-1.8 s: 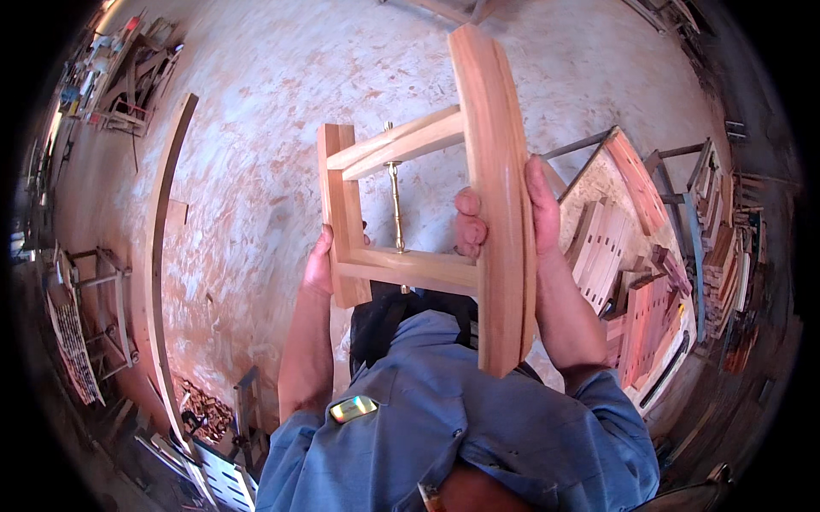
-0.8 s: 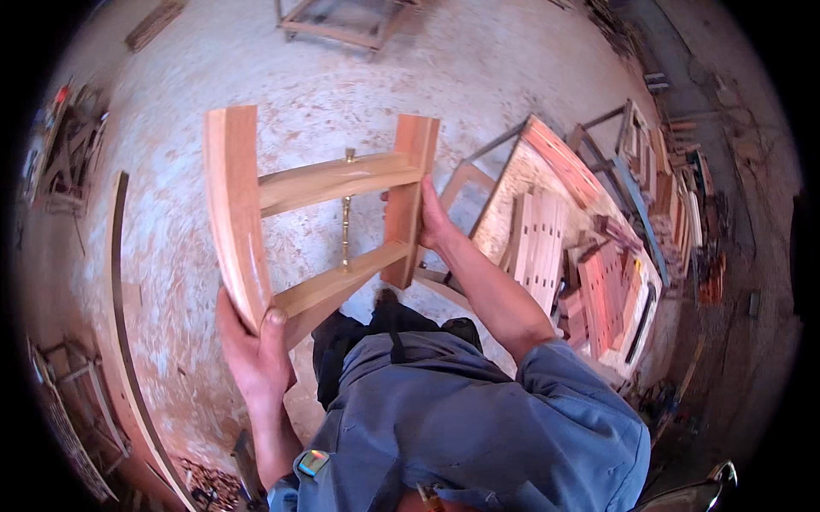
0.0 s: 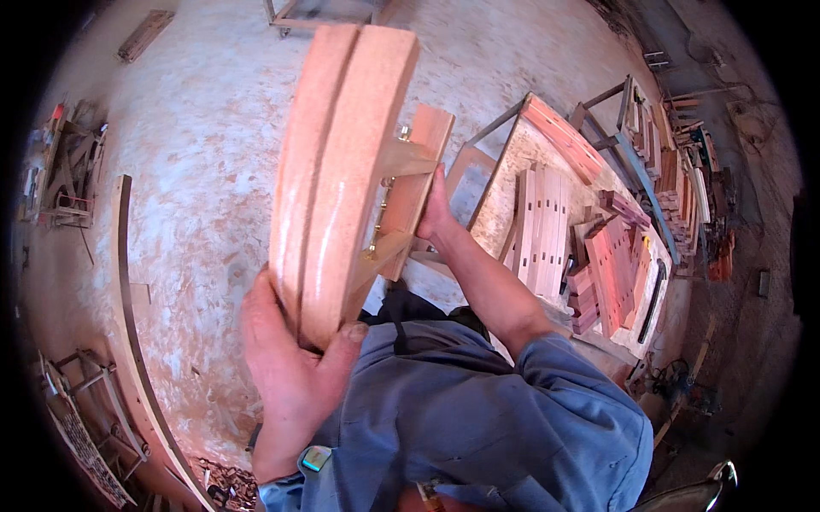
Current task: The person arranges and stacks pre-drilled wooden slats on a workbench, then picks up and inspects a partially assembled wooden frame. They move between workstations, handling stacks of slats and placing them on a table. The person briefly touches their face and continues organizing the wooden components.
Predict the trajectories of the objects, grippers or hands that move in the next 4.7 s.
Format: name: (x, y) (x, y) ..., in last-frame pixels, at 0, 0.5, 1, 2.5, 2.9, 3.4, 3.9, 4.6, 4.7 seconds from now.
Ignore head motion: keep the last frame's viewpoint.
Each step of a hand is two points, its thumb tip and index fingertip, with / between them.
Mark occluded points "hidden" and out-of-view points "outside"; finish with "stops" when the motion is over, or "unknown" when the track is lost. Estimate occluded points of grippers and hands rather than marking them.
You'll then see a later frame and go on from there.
wooden frame with brass spindle: (365, 198) (353, 220) (323, 225) (307, 237) (310, 232) (314, 225) (320, 224) (320, 228) (320, 231)
left hand: (348, 328)/(269, 272) (270, 324)/(243, 267) (233, 345)/(229, 280) (228, 309)/(242, 274) (228, 303)/(246, 272) (222, 305)/(235, 270) (217, 298)/(233, 266) stops
right hand: (444, 164)/(393, 170) (437, 164)/(398, 169) (418, 170)/(415, 162) (398, 182)/(401, 146) (399, 178)/(397, 149) (420, 159)/(405, 150) (437, 159)/(408, 165) (435, 155)/(401, 163) (432, 154)/(398, 165)

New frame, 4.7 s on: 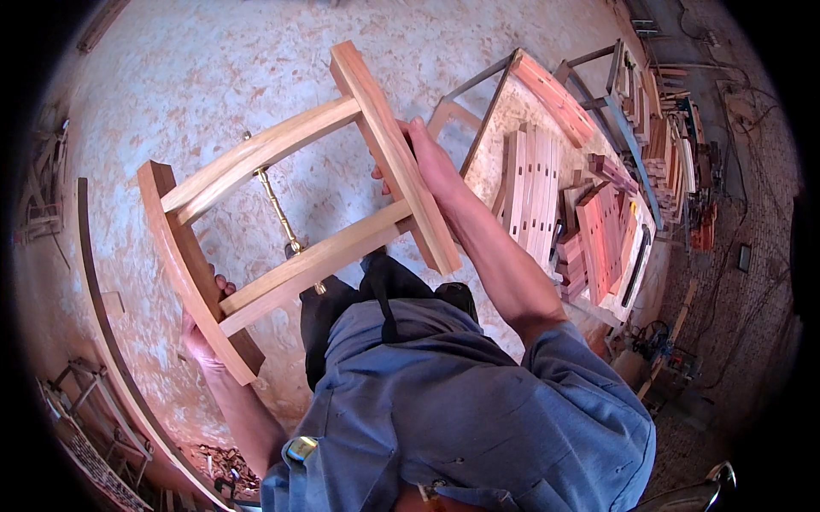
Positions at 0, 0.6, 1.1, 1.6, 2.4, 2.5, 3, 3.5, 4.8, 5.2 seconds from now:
wooden frame with brass spindle: (290, 214) (312, 223) (328, 232) (348, 245) (321, 284) (309, 294) (298, 317) (289, 367) outside outside
left hand: (187, 302)/(201, 266) (202, 289)/(222, 275) (221, 299)/(238, 284) (253, 317)/(265, 302) (246, 364)/(273, 339) (247, 373)/(273, 348) (281, 391)/(288, 368) (305, 434)/(304, 416) outside outside
right hand: (419, 116)/(377, 128) (406, 124)/(378, 153) (404, 131)/(380, 157) (412, 145)/(387, 167) (390, 188)/(379, 198) (378, 192)/(367, 201) (351, 211)/(336, 208) (303, 252)/(278, 235) (276, 398)/(271, 379) (338, 386)/(335, 374)

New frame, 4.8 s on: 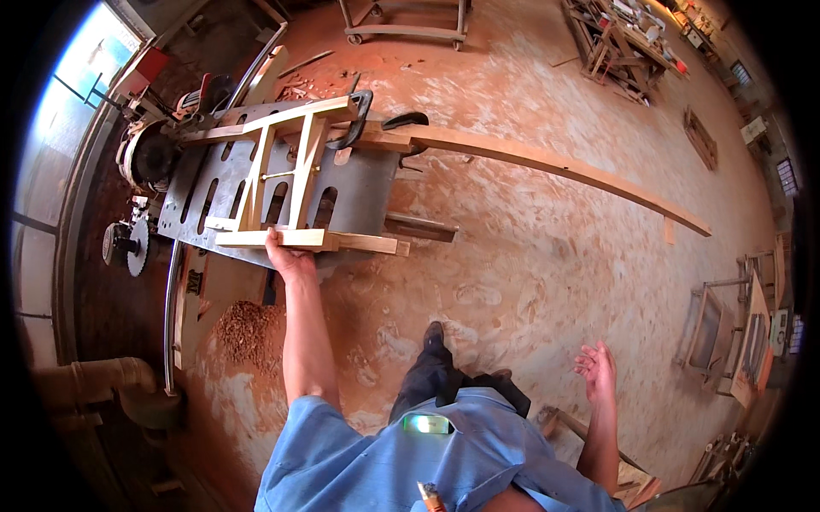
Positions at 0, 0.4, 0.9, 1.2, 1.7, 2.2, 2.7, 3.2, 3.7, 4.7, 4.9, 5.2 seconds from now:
wooden frame with brass spindle: (282, 175) (293, 158) hidden hidden hidden hidden hidden hidden hidden hidden hidden hidden
plywood-topped cart with hammer and slats: (630, 484) (630, 484) (630, 484) (630, 484) (630, 484) (630, 484) (630, 484) outside outside outside outside outside
left hand: (269, 230)/(279, 225) (271, 208)/(287, 212) (440, 349)/(436, 348) (502, 359)/(499, 359) (502, 487)/(498, 482) outside outside outside outside outside outside outside
right hand: (602, 347)/(596, 340) (555, 384)/(551, 379) (511, 461)/(503, 458) outside/(482, 511) outside outside outside outside outside outside stops

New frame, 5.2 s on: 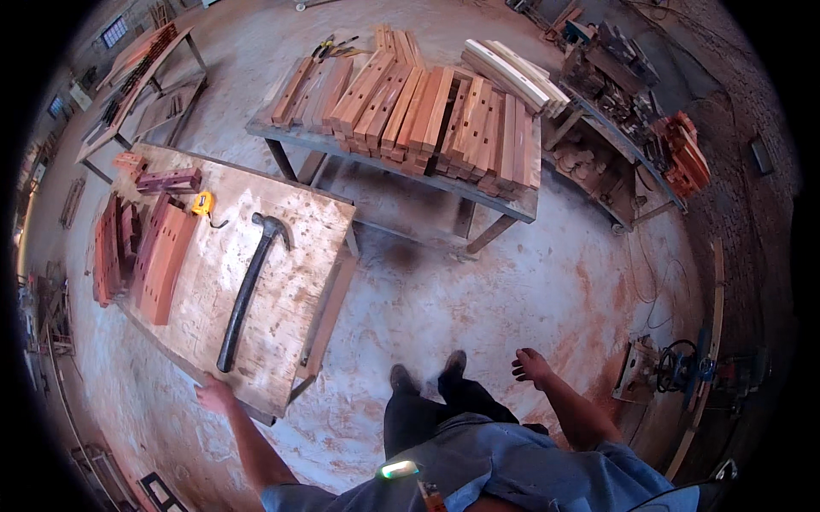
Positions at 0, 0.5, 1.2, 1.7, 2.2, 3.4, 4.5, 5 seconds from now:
left hand: (207, 373)/(197, 388) (306, 322)/(277, 314) (261, 312)/(239, 313) (237, 284)/(222, 285) (397, 148)/(350, 125) (600, 140)/(642, 153) (624, 160)/(661, 184) (630, 169)/(662, 192)
right hand: (517, 352)/(517, 353) (552, 301)/(548, 306) (558, 251)/(555, 259) (652, 139)/(633, 128) (717, 145)/(716, 126) (683, 162)/(685, 141) (759, 241)/(764, 244) (771, 282)/(774, 293)

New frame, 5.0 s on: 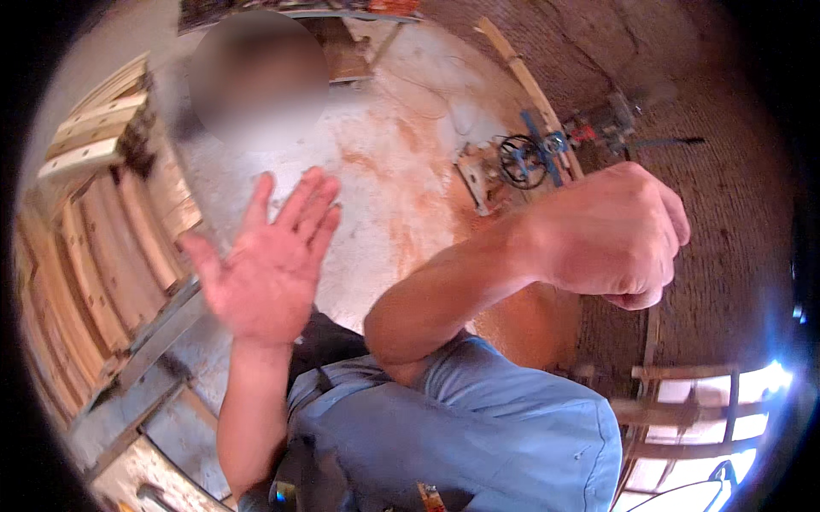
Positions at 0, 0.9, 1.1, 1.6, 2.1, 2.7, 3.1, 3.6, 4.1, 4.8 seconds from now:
metal cart loaded with pale and brown slats: (102, 243) (102, 243) (102, 243) (102, 243) (104, 251) (104, 238) (109, 228) (120, 225) (137, 209) (136, 206)
left hand: (180, 228)/(282, 162) (316, 343)/(305, 313) (244, 407)/(244, 400) (244, 375)/(246, 371) (236, 294)/(241, 298) (227, 292)/(237, 293) (238, 287)/(245, 290) (263, 276)/(266, 277) (274, 275)/(276, 286) (266, 283)/(271, 296)
right hand: (666, 223)/(674, 249) (317, 170)/(313, 183) (297, 217)/(300, 224) (252, 201)/(258, 205) (186, 184)/(200, 187) (177, 166)/(186, 188) (183, 161)/(198, 179) (200, 151)/(204, 172) (208, 131)/(210, 148) (209, 133)/(215, 160)

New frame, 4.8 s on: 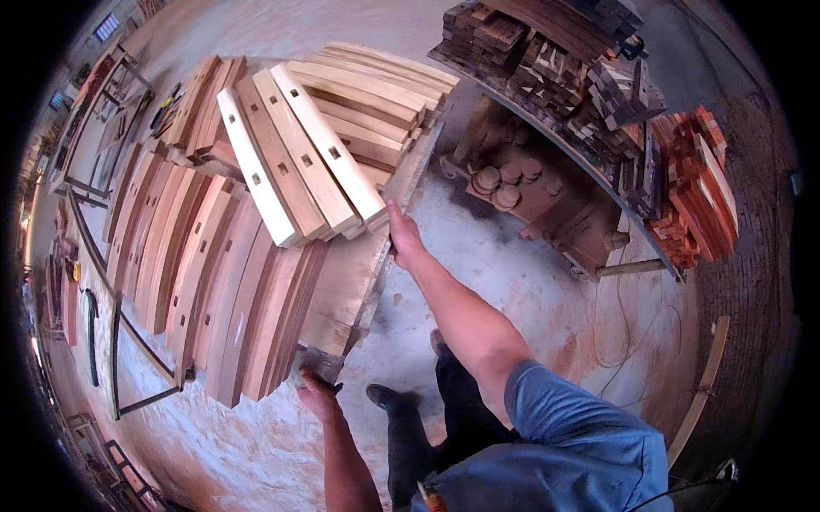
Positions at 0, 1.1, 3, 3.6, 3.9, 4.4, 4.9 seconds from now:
metal cart loaded with pale and brown slats: (256, 205) (266, 204) (326, 191) stops
dark-topped cart loaded with orange and dark slats: (589, 122) (589, 122) (589, 122) (589, 122) (589, 122) (600, 65) (601, 64)
left hand: (298, 370)/(300, 368) (298, 374)/(299, 376) (307, 379)/(308, 379) (508, 304)/(495, 299) (590, 262)/(578, 254) (613, 250)/(606, 252) (610, 248)/(596, 254)
right hand: (390, 200)/(381, 218) (399, 222)/(396, 235) (585, 338)/(576, 341) (678, 233)/(667, 234) (676, 202)/(666, 205) (654, 168)/(644, 169) (657, 164)/(643, 166)

